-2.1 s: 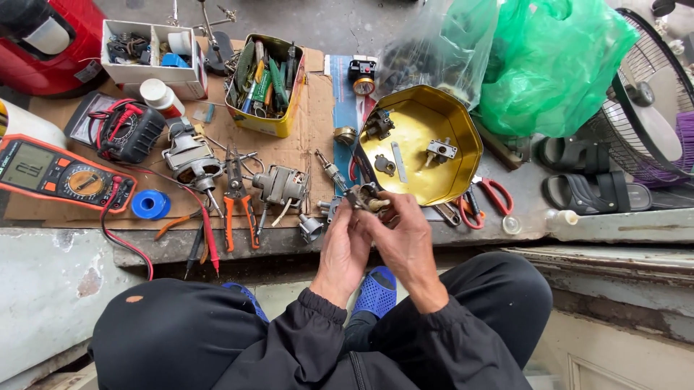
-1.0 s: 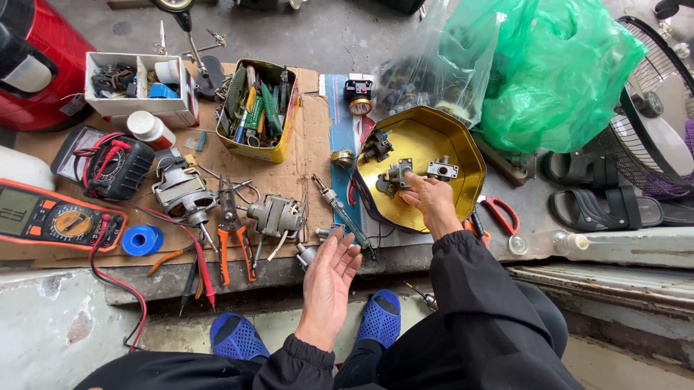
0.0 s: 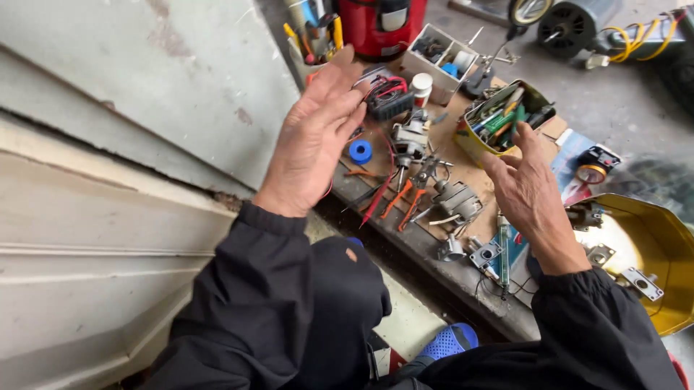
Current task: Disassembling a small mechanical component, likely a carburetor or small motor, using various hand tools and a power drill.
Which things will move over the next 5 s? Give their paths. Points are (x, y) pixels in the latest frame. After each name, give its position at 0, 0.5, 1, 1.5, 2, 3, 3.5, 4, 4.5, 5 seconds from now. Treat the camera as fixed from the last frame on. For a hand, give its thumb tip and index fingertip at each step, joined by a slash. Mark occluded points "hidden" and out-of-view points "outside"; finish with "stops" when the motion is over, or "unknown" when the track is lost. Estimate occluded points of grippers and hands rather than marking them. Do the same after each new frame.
empty grey gearbox cover: (451, 249) (451, 249) (451, 249) (451, 249) (451, 249) (498, 182) (522, 171) (512, 158) (481, 177) (448, 173)
left hand: (348, 102)/(350, 55) (232, 242)/(242, 221) (225, 265)/(231, 245) (257, 254)/(263, 240) (410, 240)/(415, 224) (490, 191)/(488, 177) (511, 184)/(508, 164) (488, 166)/(479, 146) (453, 168)/(462, 147) (429, 171)/(430, 134)
right hand: (490, 155)/(515, 119) (523, 146)/(522, 116) (531, 160)/(527, 139) (527, 169)/(525, 151) (537, 170)/(539, 149) (593, 162)/(595, 147) (601, 164)/(604, 154) outside (608, 173)/(603, 151) (527, 176)/(520, 162)

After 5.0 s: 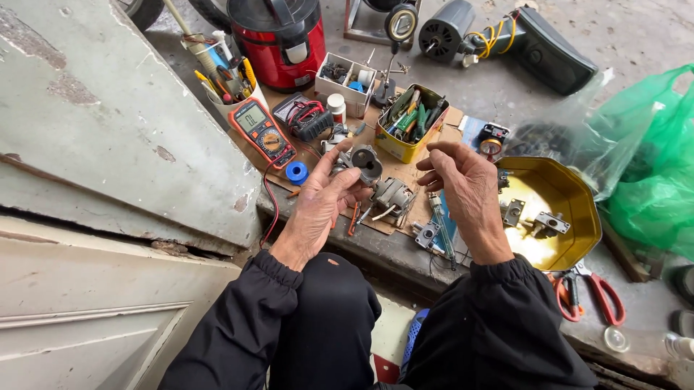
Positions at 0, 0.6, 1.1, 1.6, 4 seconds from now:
empty grey gearbox cover: (363, 164) (400, 163) (395, 149) (369, 160) hidden
left hand: (357, 170)/(352, 142) (401, 174)/(391, 163) (392, 168)/(387, 154) (315, 237)/(315, 223) outside
right hand: (435, 154)/(428, 145) (454, 147)/(448, 141) (455, 154)/(450, 147) (442, 151)/(440, 140) (141, 282)/(132, 264)

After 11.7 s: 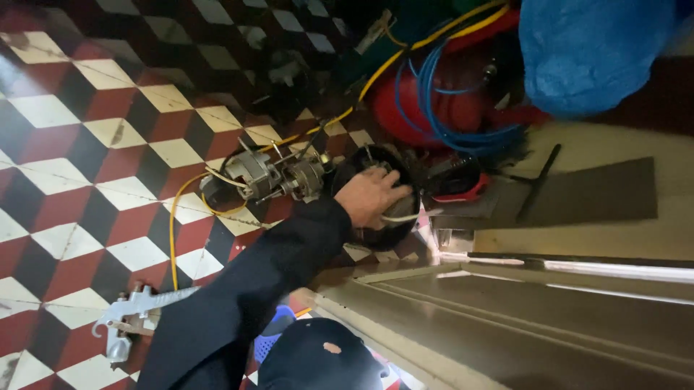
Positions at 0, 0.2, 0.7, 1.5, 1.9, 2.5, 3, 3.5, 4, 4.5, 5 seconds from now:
fan motor with long shaft and open gear housing: (393, 200) (357, 116) (127, 384) outside outside outside outside outside outside outside outside
left hand: (376, 218)/(401, 189) (372, 155)/(335, 99) outside/(151, 343) outside outside outside outside outside outside outside outside

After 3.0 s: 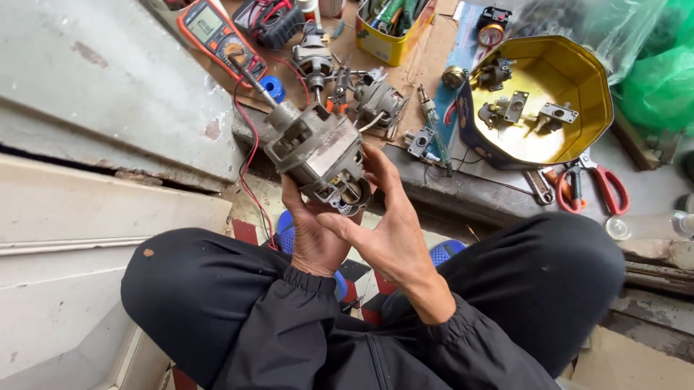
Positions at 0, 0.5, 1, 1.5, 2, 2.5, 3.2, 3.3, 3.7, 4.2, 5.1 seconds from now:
fan motor with long shaft and open gear housing: (318, 152) (416, 155) (377, 178) (374, 194) (377, 204) (379, 210) (374, 224) stops
silver gearbox with white plastic shaft: (420, 144) (420, 144) (420, 144) (420, 144) (430, 137) (438, 120) (441, 144) (441, 144) (435, 145) (449, 62) (451, 24)
grey gearbox with cream plastic gear: (556, 116) (556, 116) (556, 116) (556, 116) (556, 116) (556, 116) (556, 116) (556, 116) (556, 116) (556, 116) (572, 109)
left hand: (291, 175)/(328, 150) (364, 182)/(365, 168) (378, 169)/(364, 172) (364, 190)/(370, 195) (371, 196)/(371, 209) (388, 205)/(362, 211) (384, 210)/(353, 222) (380, 213)/(348, 226) (407, 179)/(386, 148) (448, 72)/(447, 56) (546, 131)/(563, 111)
right hand: (323, 226)/(368, 146) (380, 198)/(424, 152) (379, 214)/(399, 157) (433, 187)/(439, 180) (422, 160)/(443, 128) (458, 120)/(439, 125) (465, 141)/(431, 143) (465, 141)/(432, 142) (459, 141)/(424, 149) (555, 92)/(562, 84) (634, 108)/(635, 108)

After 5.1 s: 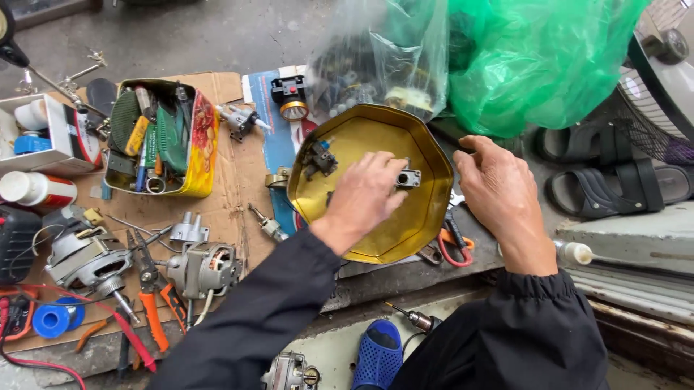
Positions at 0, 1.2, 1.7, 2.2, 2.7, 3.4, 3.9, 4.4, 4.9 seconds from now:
grey gearbox with cream plastic gear: (404, 178) outside outside outside outside outside outside outside outside
left hand: (396, 191)/(399, 163) outside/(226, 383) outside outside outside outside outside outside outside
right hand: (461, 160)/(462, 144) outside/(259, 372) outside outside outside outside outside outside/(272, 385) outside

